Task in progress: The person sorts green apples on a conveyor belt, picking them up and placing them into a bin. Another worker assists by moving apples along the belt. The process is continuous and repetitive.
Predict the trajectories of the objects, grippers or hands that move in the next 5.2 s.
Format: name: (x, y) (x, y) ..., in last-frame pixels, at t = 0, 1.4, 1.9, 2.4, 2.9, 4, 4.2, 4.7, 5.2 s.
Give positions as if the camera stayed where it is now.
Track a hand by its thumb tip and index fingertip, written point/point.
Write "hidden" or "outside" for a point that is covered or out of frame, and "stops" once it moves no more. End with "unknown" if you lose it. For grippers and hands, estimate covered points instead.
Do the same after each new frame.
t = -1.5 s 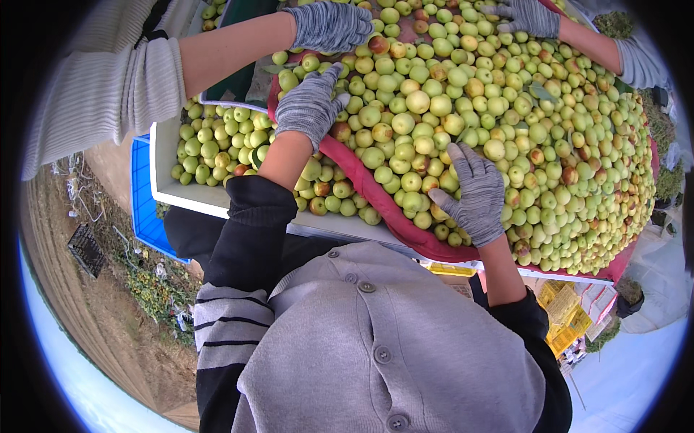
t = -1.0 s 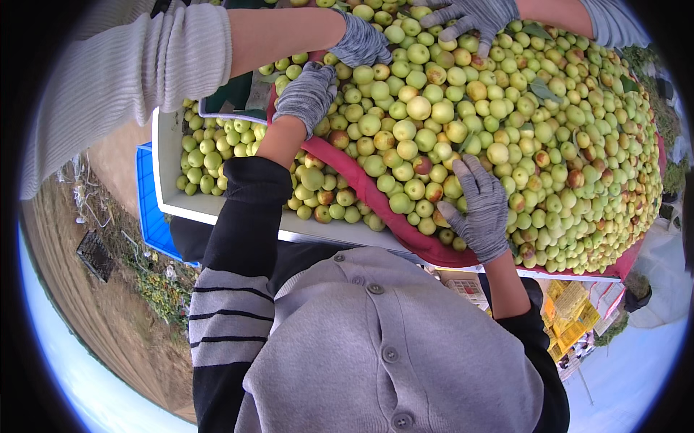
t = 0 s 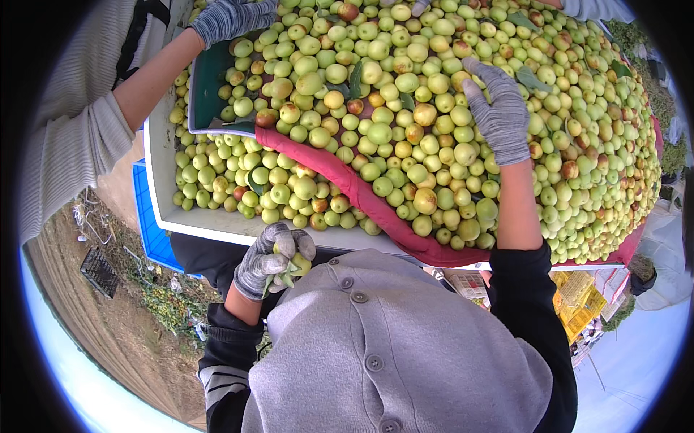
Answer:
handful of small apples with leaves: (291, 263) (277, 219) (291, 225) (326, 208) (375, 196) (373, 197) (378, 198) (388, 193) (389, 178)
red-brown apple: hidden hidden hidden hidden hidden (512, 142) (503, 193) hidden hidden
left hand: (283, 264)/(286, 254) (260, 198)/(271, 214) (274, 199)/(291, 190) (305, 175)/(337, 165) (358, 164)/(391, 156) (361, 164)/(392, 159) (366, 163)/(398, 159) (376, 156)/(412, 151) (365, 147)/(405, 136)
right hand: (447, 93)/(460, 55) (396, 186)/(401, 148) (452, 80)/(451, 68) (439, 114)/(448, 99) (508, 106)/(523, 90) (498, 158)/(496, 145) (515, 154)/(512, 140) (497, 167)/(494, 150) (571, 131)/(578, 139)

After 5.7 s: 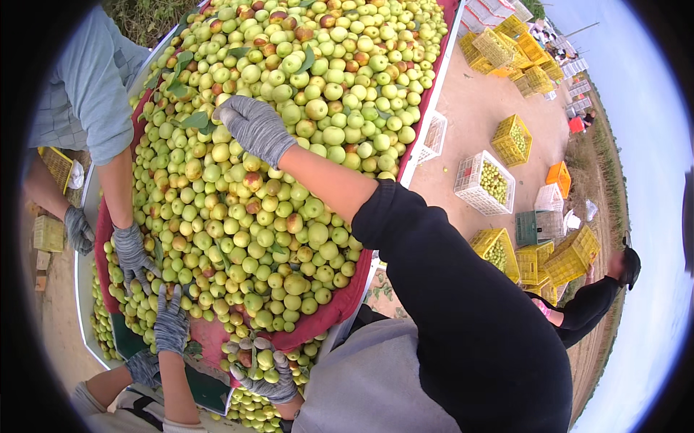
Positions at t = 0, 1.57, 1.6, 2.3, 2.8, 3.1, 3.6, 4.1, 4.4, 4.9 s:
handful of small apples with leaves: (260, 363) (277, 398) (276, 397) (282, 402) (277, 393) (277, 403) (276, 403) stops
left hand: (232, 370)/(229, 344) (269, 416)/(253, 395) (269, 415)/(254, 392) (265, 417)/(253, 398) (264, 409)/(253, 390) (264, 415)/(254, 400) (262, 414)/(250, 397) stops
right hand: (219, 115)/(218, 124) (296, 223)/(259, 187) (291, 229)/(253, 193) (207, 176)/(205, 160) (244, 312)/(215, 290) (266, 317)/(237, 304) (332, 276)/(285, 236) (233, 342)/(197, 328) (217, 202)/(204, 194) (270, 238)/(262, 232)

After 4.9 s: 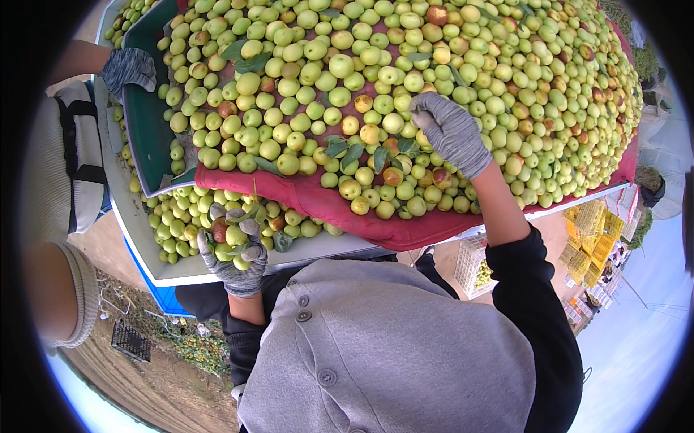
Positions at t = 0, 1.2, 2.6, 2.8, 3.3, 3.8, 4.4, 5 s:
handful of small apples with leaves: (231, 240) (238, 244) (234, 245) (238, 243) (237, 248) stops
sprig of green leaves: hidden (403, 52) (412, 170) (393, 248) hidden hidden hidden hidden
left hand: (198, 237)/(214, 210) (205, 240)/(221, 211) (201, 241)/(216, 214) (205, 240)/(220, 209) (205, 246)/(219, 219) (209, 250)/(222, 225) (207, 253)/(216, 229) (204, 247)/(218, 225)
right hand: (417, 121)/(414, 108) (446, 70)/(447, 59) (431, 207)/(421, 198) (410, 266)/(408, 258) (406, 222)/(395, 210) (240, 46)/(247, 10) (200, 69)/(193, 49) (552, 82)/(573, 75)

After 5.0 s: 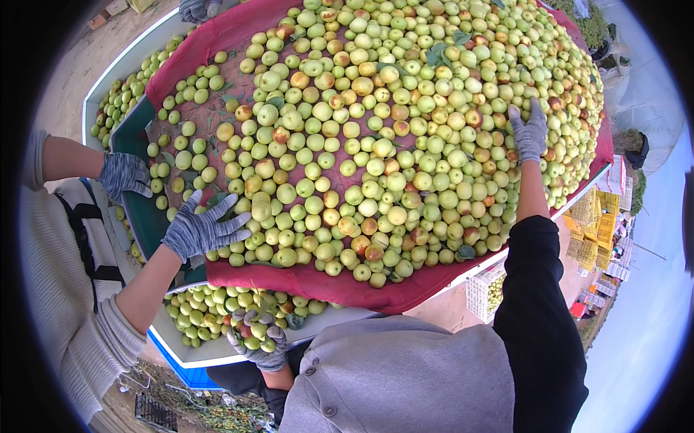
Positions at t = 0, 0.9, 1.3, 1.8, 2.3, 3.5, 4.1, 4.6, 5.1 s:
handful of small apples with leaves: (256, 333) (261, 337) (259, 347) (263, 346) (263, 347) (267, 338) (270, 330) (264, 333) (262, 353)
yellowish apple: hidden hidden hidden (274, 98) (295, 149) hidden hidden hidden hidden
left hand: (226, 335)/(235, 315) (228, 337)/(239, 320) (232, 350)/(235, 331) (235, 348)/(240, 329) (234, 351)/(238, 330) (239, 343)/(245, 322) (242, 329)/(253, 307) (237, 332)/(248, 310) (235, 355)/(244, 336)
right hand: (510, 109)/(528, 94) (279, 162)/(277, 121) (283, 53)/(277, 38) (288, 109)/(261, 87) (313, 141)/(282, 138) (340, 209)/(336, 154) (462, 242)/(475, 189) (369, 255)/(363, 205) (334, 36)/outside

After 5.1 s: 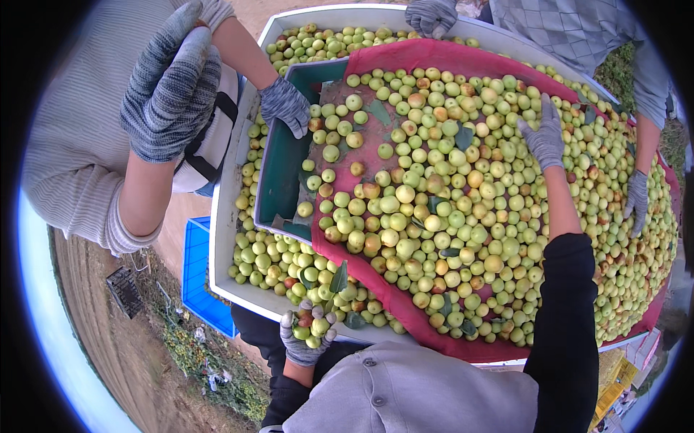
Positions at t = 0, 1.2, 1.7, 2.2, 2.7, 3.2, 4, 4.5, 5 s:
handful of small apples with leaves: (310, 328) (314, 328) (314, 327) (316, 329) (325, 321) (357, 319) (382, 316) (372, 317) (387, 327)
yellow apple with brown blotches: hidden hidden hidden hidden hidden (501, 205) (371, 300) (356, 301) (374, 312)
broad green leaf: hidden hidden hidden hidden (447, 302) (447, 302) (447, 302) (472, 304) (452, 311)
left hand: (284, 314)/(306, 305) (289, 313)/(306, 302) (288, 313)/(305, 299) (289, 314)/(308, 302) (300, 304)/(321, 295) (338, 300)/(365, 291) (354, 293)/(383, 288) (336, 298)/(365, 287) (354, 309)/(385, 296)
right hand: (515, 119)/(537, 94) (537, 262)/(562, 246) (446, 282)/(472, 244) (375, 230)/(380, 196) (557, 264)/(560, 253) (489, 213)/(497, 206) (459, 337)/(494, 303) (479, 309)/(481, 297) (458, 310)/(463, 301)

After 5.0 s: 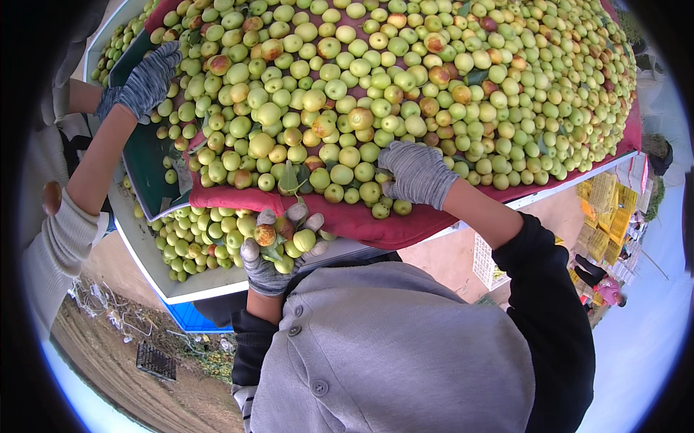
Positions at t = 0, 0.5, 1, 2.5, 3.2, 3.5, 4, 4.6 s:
handful of small apples with leaves: (290, 245) (317, 237) (320, 227) (286, 233) (290, 233) (296, 252) (312, 240) (311, 266)
yellow apple with brown blotches: (265, 235) (294, 216) (298, 205) (258, 219) (260, 219) (281, 216) (293, 226) (309, 248)
broad green leaf: (373, 186) (351, 207) hidden hidden hidden hidden hidden hidden
pale green apple: hidden hidden hidden (430, 86) (419, 143) (322, 246) (276, 272) (287, 301)
left hand: (239, 245)/(267, 211) (276, 219)/(310, 197) (274, 202)/(305, 197) (234, 220)/(258, 205) (237, 221)/(264, 200) (259, 214)/(297, 194) (268, 226)/(298, 211) (288, 250)/(321, 229)
right hand: (385, 182)/(387, 169) (450, 167)/(462, 126) (480, 139)/(509, 102) (432, 105)/(433, 69) (427, 159)/(403, 132) (323, 267)/(298, 227) (409, 32)/(423, 22) (343, 241)/(325, 227)

